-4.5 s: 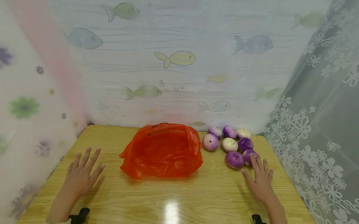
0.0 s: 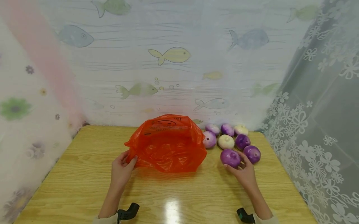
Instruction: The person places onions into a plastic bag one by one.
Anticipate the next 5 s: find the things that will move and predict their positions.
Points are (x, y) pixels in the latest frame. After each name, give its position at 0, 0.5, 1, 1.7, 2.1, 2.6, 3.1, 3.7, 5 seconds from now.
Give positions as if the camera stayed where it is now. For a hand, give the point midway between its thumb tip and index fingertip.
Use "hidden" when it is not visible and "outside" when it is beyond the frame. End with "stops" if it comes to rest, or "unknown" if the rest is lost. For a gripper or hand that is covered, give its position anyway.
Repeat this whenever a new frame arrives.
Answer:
purple onion: (230, 159) (228, 160) (222, 163) (193, 163) (179, 156) (164, 143) (159, 134) (158, 131) (157, 131)
right hand: (228, 157) (227, 159) (221, 162) (192, 162) (177, 154) (163, 141) (156, 133) (155, 128) (155, 129)

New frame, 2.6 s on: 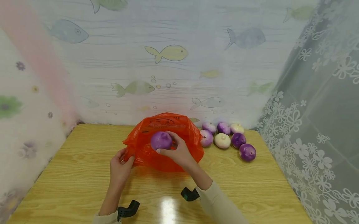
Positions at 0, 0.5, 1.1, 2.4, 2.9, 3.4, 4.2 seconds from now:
purple onion: (161, 142) (156, 133) (155, 129) (154, 130) (154, 130) (150, 133) (152, 135)
right hand: (160, 140) (153, 132) (151, 127) (151, 128) (150, 128) (152, 128) (147, 131)

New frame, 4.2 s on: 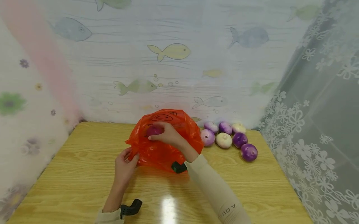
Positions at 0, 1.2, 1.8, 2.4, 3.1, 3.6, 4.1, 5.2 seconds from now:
purple onion: (249, 152) (249, 152) (249, 151) (250, 151) (250, 151) (249, 153) (245, 152) (218, 159)
right hand: (149, 130) (220, 134) (240, 147) (248, 150) (249, 152) (247, 152) (243, 150) (215, 158)

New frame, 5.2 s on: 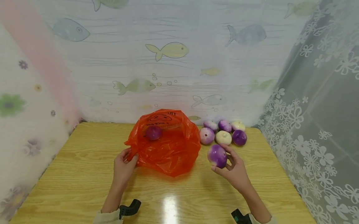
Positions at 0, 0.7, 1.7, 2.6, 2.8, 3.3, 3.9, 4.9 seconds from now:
purple onion: (217, 156) (179, 157) (158, 125) (170, 124) (171, 125) (171, 126) (172, 127) (172, 130)
right hand: (214, 156) (177, 157) (155, 124) (167, 123) (168, 123) (168, 124) (169, 125) (164, 131)

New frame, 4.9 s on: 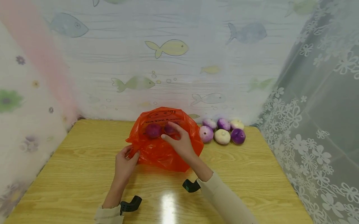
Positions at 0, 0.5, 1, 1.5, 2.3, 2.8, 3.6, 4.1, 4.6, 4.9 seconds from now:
dark purple and white onion: (238, 136) (238, 136) (238, 136) (237, 136) (238, 135) (237, 135) (238, 138) (236, 140) (230, 141) (224, 143)
right hand: (163, 129) (184, 125) (219, 121) (238, 132) (238, 134) (236, 134) (237, 136) (235, 139) (229, 140) (223, 142)

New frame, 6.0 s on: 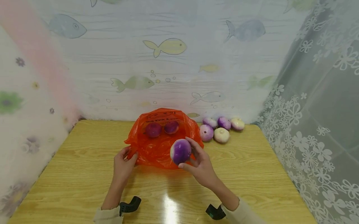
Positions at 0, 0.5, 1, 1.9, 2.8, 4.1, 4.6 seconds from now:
dark purple and white onion: (181, 152) (167, 137) (159, 129) (152, 126) (148, 126) (140, 136) (140, 136)
right hand: (180, 150) (167, 135) (159, 127) (149, 125) (145, 124) (146, 126) (151, 131)

